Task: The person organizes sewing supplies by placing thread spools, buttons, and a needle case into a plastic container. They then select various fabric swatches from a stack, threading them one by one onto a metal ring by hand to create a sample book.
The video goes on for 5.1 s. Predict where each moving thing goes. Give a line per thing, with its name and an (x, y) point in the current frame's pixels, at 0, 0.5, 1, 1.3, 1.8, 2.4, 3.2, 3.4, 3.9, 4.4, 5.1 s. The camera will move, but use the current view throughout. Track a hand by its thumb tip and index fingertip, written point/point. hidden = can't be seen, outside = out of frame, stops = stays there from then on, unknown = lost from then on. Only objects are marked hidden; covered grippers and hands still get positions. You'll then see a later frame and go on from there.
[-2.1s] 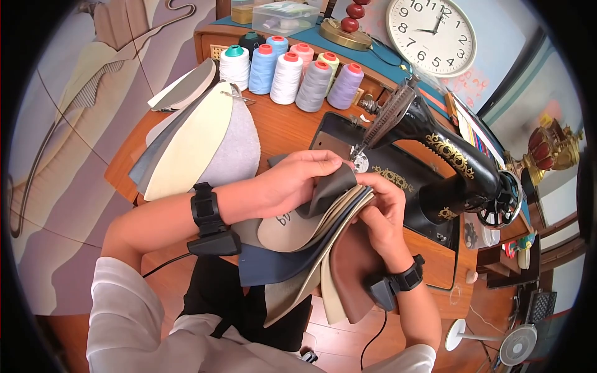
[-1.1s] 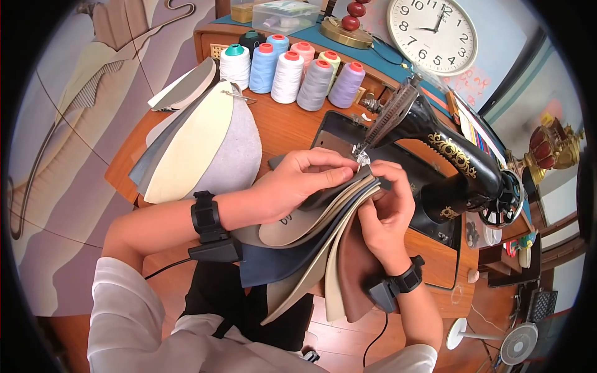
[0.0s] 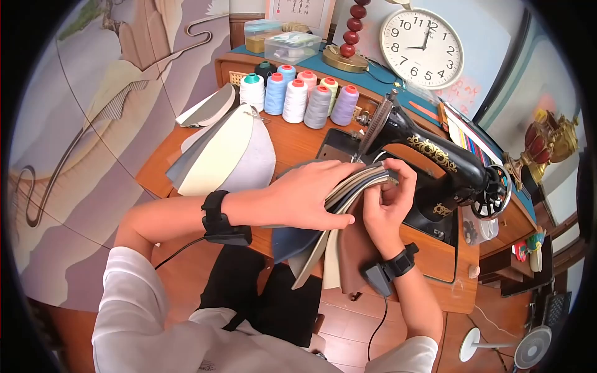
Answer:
dark gray swatch: (306, 171) (312, 176) (303, 184) (302, 183) (303, 184) (306, 188) (303, 196) (305, 196) (309, 195) (311, 195) (302, 195)
gray-taupe swatch: (211, 107) (211, 107) (212, 108) (211, 107) (247, 32) (331, 147) (335, 160) (327, 181) (321, 176) (322, 174) (302, 174)
left hand: (346, 217)/(363, 163) (322, 186)/(328, 164) (205, 105)/(195, 108) (214, 104)/(198, 103) (242, 54)/(241, 46) (334, 155)/(337, 148) (339, 169)/(361, 151) (327, 192)/(358, 164) (297, 186)/(302, 173) (282, 177)/(300, 165) (210, 87)/(205, 88)
right hand: (372, 182)/(387, 160) (361, 184)/(366, 165) (360, 183)/(363, 165) (363, 183)/(364, 165) (362, 184)/(364, 166) (361, 186)/(364, 167) (360, 185)/(364, 168) (365, 185)/(371, 166) (364, 187)/(371, 172) (367, 188)/(375, 176) (366, 186)/(370, 175)

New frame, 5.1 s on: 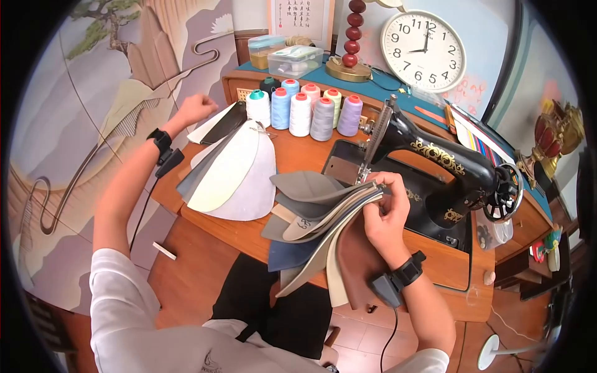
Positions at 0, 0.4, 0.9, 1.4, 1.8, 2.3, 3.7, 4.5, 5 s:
gray-taupe swatch: (306, 186) (305, 185) (305, 184) (308, 187) (315, 206) (312, 208) (311, 208) (312, 210) (314, 213)
black swatch: (227, 123) (226, 121) (217, 89) (300, 111) (348, 173) (314, 192) (312, 198) (325, 196) (328, 199)
left hand: (217, 105)/(213, 106) (234, 123)/(219, 121) (224, 78)/(224, 86) (295, 97)/(283, 87) (327, 178)/(335, 165) (352, 172)/(359, 167) (358, 180)/(366, 172) (354, 179)/(370, 174) (347, 183)/(364, 178)

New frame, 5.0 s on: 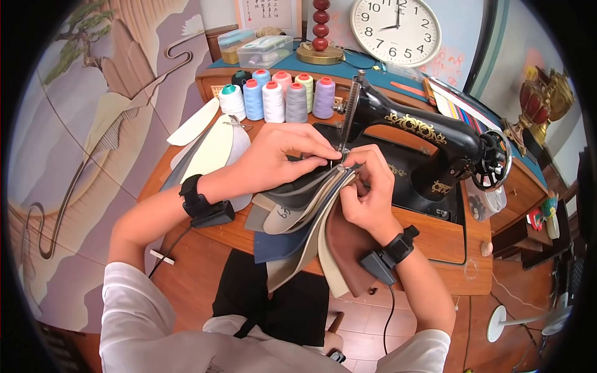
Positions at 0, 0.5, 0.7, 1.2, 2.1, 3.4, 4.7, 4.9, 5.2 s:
black swatch: (298, 181) (292, 182) (293, 182) (301, 179) (302, 182) (299, 181) (276, 176) (276, 174) (279, 171)
left hand: (320, 163)/(337, 156) (320, 165)/(334, 162) (317, 169)/(333, 160) (314, 162)/(332, 153) (308, 165)/(326, 166) (299, 155)/(312, 159) (194, 112)/(198, 109) (189, 120)/(183, 116) (203, 121)/(191, 119)
right hand: (354, 179)/(349, 166) (352, 180)/(348, 169) (352, 180)/(350, 165) (351, 181)/(353, 157) (352, 185)/(349, 164) (344, 184)/(334, 164) (347, 179)/(338, 161) stops

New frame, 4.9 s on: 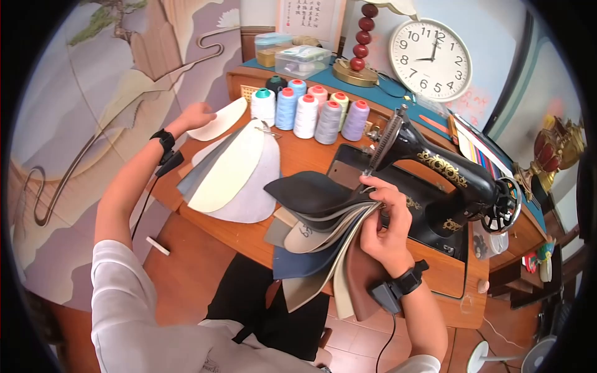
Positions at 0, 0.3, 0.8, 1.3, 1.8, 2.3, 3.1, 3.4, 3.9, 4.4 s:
black swatch: (308, 193) (312, 191) (313, 190) (308, 195) (317, 203) (317, 211) (319, 209) (330, 214) (321, 214) (316, 210)
off-white swatch: (219, 120) (220, 120) (209, 113) (314, 113) (352, 177) (353, 183) (363, 180) (372, 201) (368, 201) (364, 190)
left hand: (215, 115)/(208, 110) (227, 119)/(214, 115) (212, 108)/(204, 106) (305, 118)/(308, 103) (330, 158)/(373, 165) (344, 185)/(370, 181) (336, 172)/(373, 180) (343, 193)/(374, 190) (343, 188)/(366, 194) (330, 178)/(350, 188)

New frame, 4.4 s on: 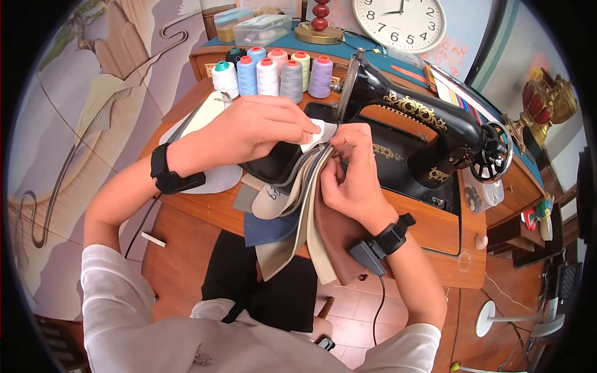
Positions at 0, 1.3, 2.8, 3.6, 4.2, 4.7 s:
multicolored swatch bunch on metal ring: (293, 213) (295, 208) (305, 205) (304, 193) (297, 189) (298, 189)
black swatch: (273, 166) (296, 158) hidden hidden hidden hidden
off-white swatch: (312, 133) (298, 134) (252, 153) (254, 154) (249, 154) (249, 153)
left hand: (282, 131)/(303, 136) (294, 148)/(321, 135) (344, 183)/(347, 127) (326, 160)/(331, 125) (320, 155)/(325, 121) (321, 160)/(328, 124)
right hand: (334, 160)/(336, 136) (345, 161)/(353, 145) (367, 153)/(368, 132) (358, 147)/(340, 119) (360, 139)/(359, 132) (364, 139)/(359, 108)

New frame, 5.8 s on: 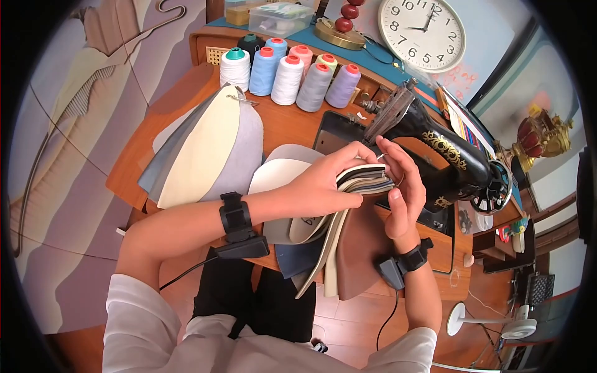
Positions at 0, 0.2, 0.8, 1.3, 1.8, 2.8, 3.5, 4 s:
multicolored swatch bunch on metal ring: (322, 228) (321, 229) (320, 230) (330, 226) (346, 198) (292, 190) (281, 181) (277, 171)
left hand: (359, 202)/(376, 168) (359, 202)/(376, 168) (357, 202)/(373, 170) (361, 195)/(375, 160) (364, 134)/(369, 87) (302, 151)/(288, 123) (186, 211)/(212, 139) (186, 208)/(197, 130)
right hand: (395, 187)/(391, 145) (393, 187)/(390, 146) (389, 187)/(387, 146) (371, 188)/(381, 147) (387, 222)/(354, 178) (334, 201)/(320, 175) (318, 189)/(319, 164) (308, 177)/(314, 152)

